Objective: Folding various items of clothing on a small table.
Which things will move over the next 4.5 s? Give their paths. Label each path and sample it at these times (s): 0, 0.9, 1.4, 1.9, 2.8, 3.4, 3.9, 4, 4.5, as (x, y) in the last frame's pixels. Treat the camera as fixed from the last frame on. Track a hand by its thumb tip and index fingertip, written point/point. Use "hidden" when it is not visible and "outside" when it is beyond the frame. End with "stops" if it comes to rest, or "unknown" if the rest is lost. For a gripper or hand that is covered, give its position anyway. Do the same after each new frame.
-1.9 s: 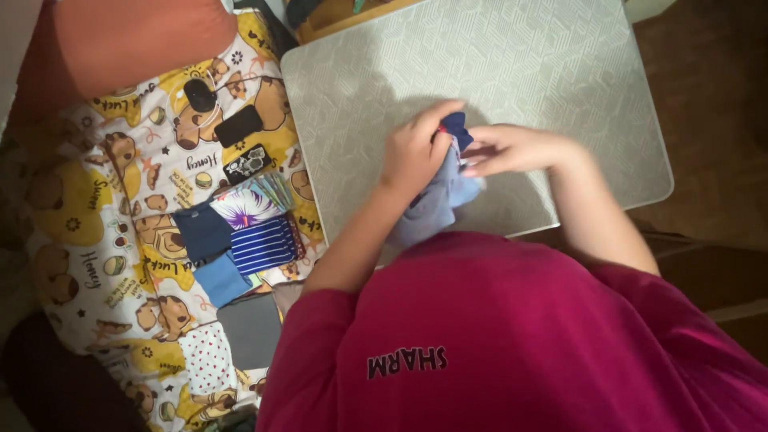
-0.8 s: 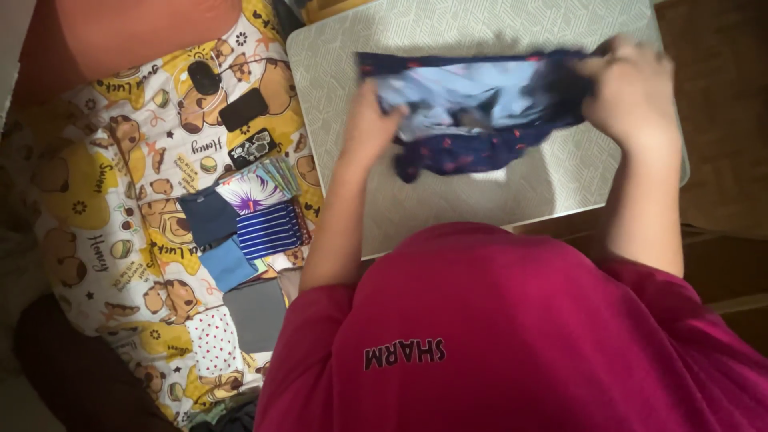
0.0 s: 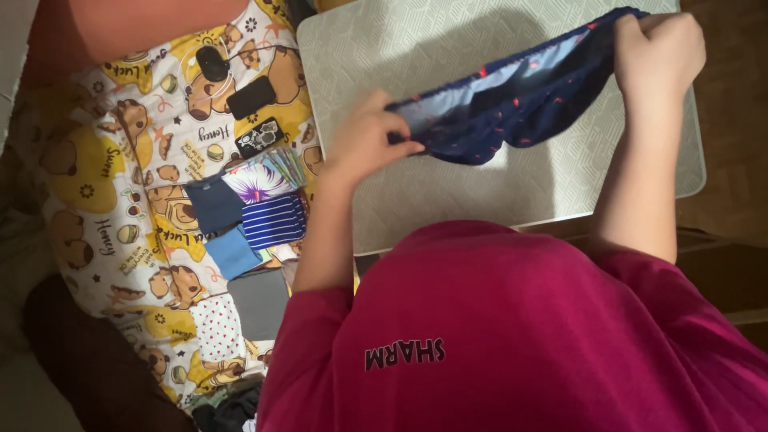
navy cherry-print shorts: (510, 102) (475, 130) (486, 172) (432, 128) (434, 113) (464, 173) (467, 175) (469, 157) (469, 131)
left hand: (417, 150)/(402, 136) (360, 107)/(333, 113) (384, 152)/(392, 137) (359, 108)/(349, 97) (356, 107)/(318, 88) (371, 204)/(373, 193) (392, 121)/(375, 112) (385, 107)/(371, 102) (454, 169)/(428, 136)
right hand: (635, 34)/(636, 47) (573, 83)/(571, 45) (607, 109)/(602, 111) (494, 97)/(512, 70) (554, 99)/(565, 94) (569, 174)/(589, 161) (515, 93)/(533, 82) (524, 65)/(542, 58) (493, 123)/(505, 85)

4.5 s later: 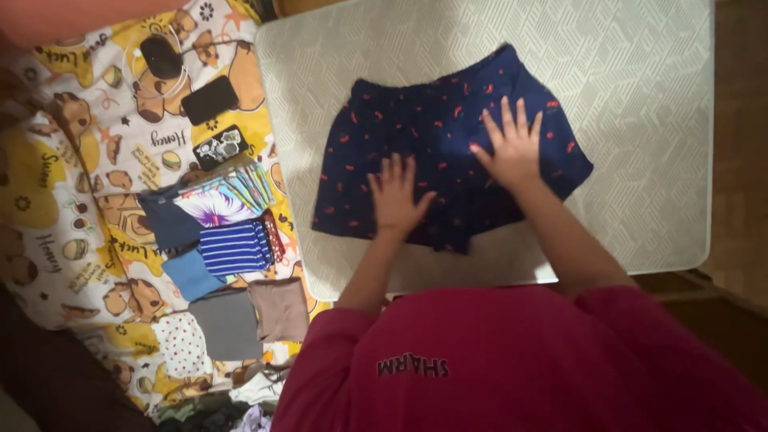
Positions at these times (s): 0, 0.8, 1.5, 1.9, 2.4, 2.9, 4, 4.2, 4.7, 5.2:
navy cherry-print shorts: (446, 154) (439, 162) (444, 160) (446, 150) (452, 118) (436, 148) (436, 180) (419, 171) (406, 120) (427, 108)
left hand: (430, 190)/(406, 156) (385, 136)/(385, 106) (370, 116)/(362, 107) (377, 90)/(370, 79) (392, 95)/(398, 84) (424, 144)/(422, 115) (423, 166)/(418, 111) (423, 139)/(406, 110) (361, 125)/(330, 104) (326, 115)/(295, 102)
right hand: (471, 148)/(483, 111) (491, 111)/(487, 91) (486, 93)/(503, 82) (501, 71)/(507, 57) (520, 62)/(517, 50) (456, 135)/(450, 105) (422, 147)/(422, 132) (461, 133)/(463, 86) (487, 84)/(463, 77) (578, 23)/(570, 19)

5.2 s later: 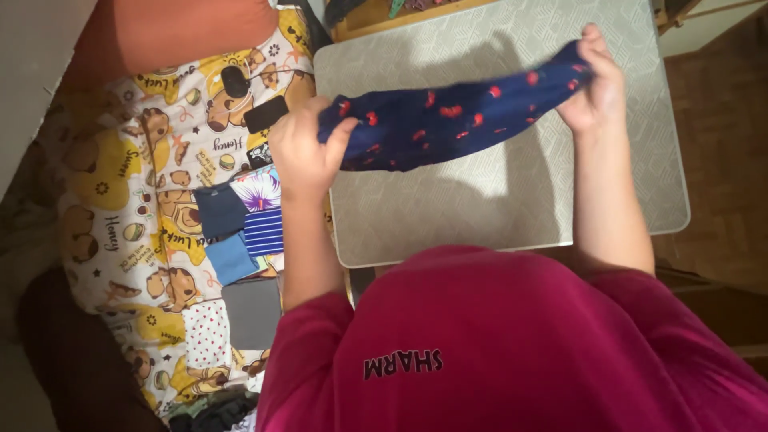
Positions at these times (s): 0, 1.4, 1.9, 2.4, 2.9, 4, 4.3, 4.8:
navy cherry-print shorts: (450, 120) (411, 152) (437, 148) (463, 194) (469, 172) (509, 185) (463, 183) (457, 160)
left hand: (358, 121)/(331, 107) (350, 134)/(321, 131) (351, 151)/(336, 147) (458, 158)/(465, 135) (457, 147)/(460, 138) (399, 174)/(401, 171) (401, 195)/(387, 170) (385, 174)/(376, 154)
right hand: (589, 49)/(581, 45) (490, 115)/(483, 108) (558, 84)/(555, 81) (503, 177)/(517, 172) (516, 137)/(520, 105) (641, 106)/(645, 86) (520, 109)/(513, 100) (503, 91)/(513, 88)

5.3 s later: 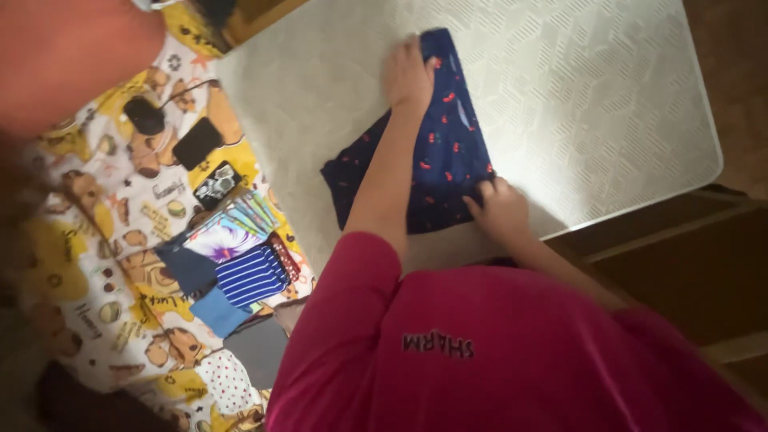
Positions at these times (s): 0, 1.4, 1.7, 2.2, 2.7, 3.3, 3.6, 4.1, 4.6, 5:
navy cherry-print shorts: (422, 150) (432, 142) (435, 141) (440, 137) (443, 141) (437, 138) (433, 140) (432, 143) (436, 145) (438, 147)
left hand: (435, 60)/(419, 39) (427, 31)/(422, 30) (428, 38)/(428, 27) (457, 53)/(459, 50) (443, 37)/(441, 35) (437, 47)/(436, 51) (439, 53)/(442, 58) (437, 55)/(442, 63) (426, 45)/(433, 47) (427, 39)/(432, 39)
right hand: (466, 200)/(484, 192) (471, 191)/(475, 166) (462, 187)/(471, 171) (451, 200)/(447, 186) (480, 201)/(477, 190) (449, 208)/(459, 193) (452, 208)/(457, 198) (451, 213)/(459, 207) (467, 220)/(472, 219) (471, 219)/(477, 213)

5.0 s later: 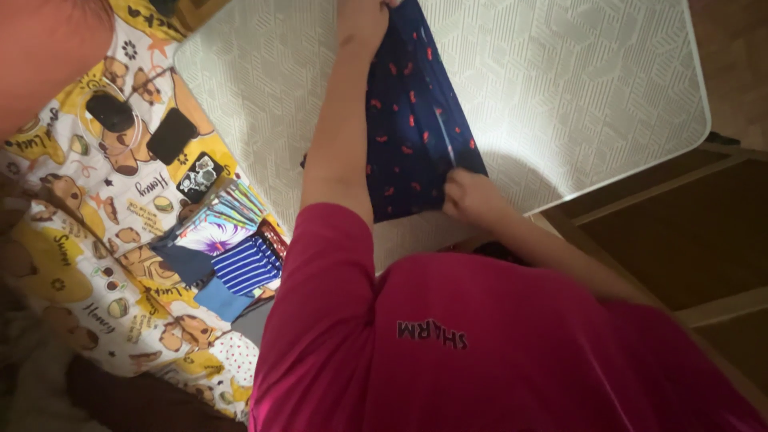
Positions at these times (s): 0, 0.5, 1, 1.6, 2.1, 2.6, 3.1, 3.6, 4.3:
navy cherry-print shorts: (408, 130) (404, 130) (397, 128) (405, 128) (399, 130) (378, 154) (361, 174) (354, 173) (388, 155)
left hand: (386, 1)/(392, 1) (386, 4)/(391, 7) outside outside (367, 12)/outside (304, 187)/(275, 192) (304, 191)/(281, 184) (314, 201)/(272, 174) (447, 202)/(428, 147)
right hand: (447, 206)/(452, 200) (450, 173)/(462, 148) (436, 175)/(440, 161) (452, 197)/(473, 204) (467, 166)/(478, 142) (386, 33)/(370, 4) (379, 96)/(377, 82) (406, 169)/(395, 162) (414, 119)/(413, 115)

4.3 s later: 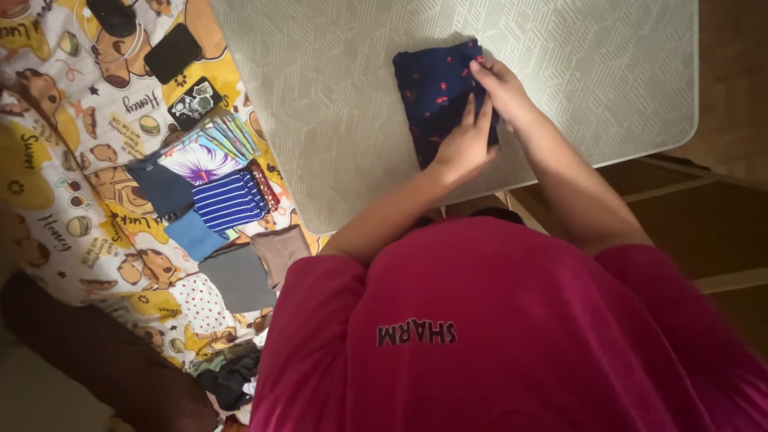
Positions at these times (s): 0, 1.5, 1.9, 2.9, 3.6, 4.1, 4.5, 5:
navy cherry-print shorts: (442, 98) (417, 251) (410, 369) (306, 360) (289, 336) (271, 304) (267, 292) (266, 294)
left hand: (494, 151)/(487, 93) (414, 266)/(404, 261) (410, 397)/(391, 375) (292, 431)/(286, 389) (308, 354)/(297, 353) (279, 322)/(279, 328) (272, 310)/(271, 317) (271, 310)/(262, 319)
right hand: (477, 64)/(470, 66) (431, 226)/(419, 219) (390, 317)/(369, 326) (300, 331)/(284, 323) (278, 325)/(267, 322) (259, 290)/(250, 287) (256, 273)/(249, 273) (265, 271)/(260, 271)

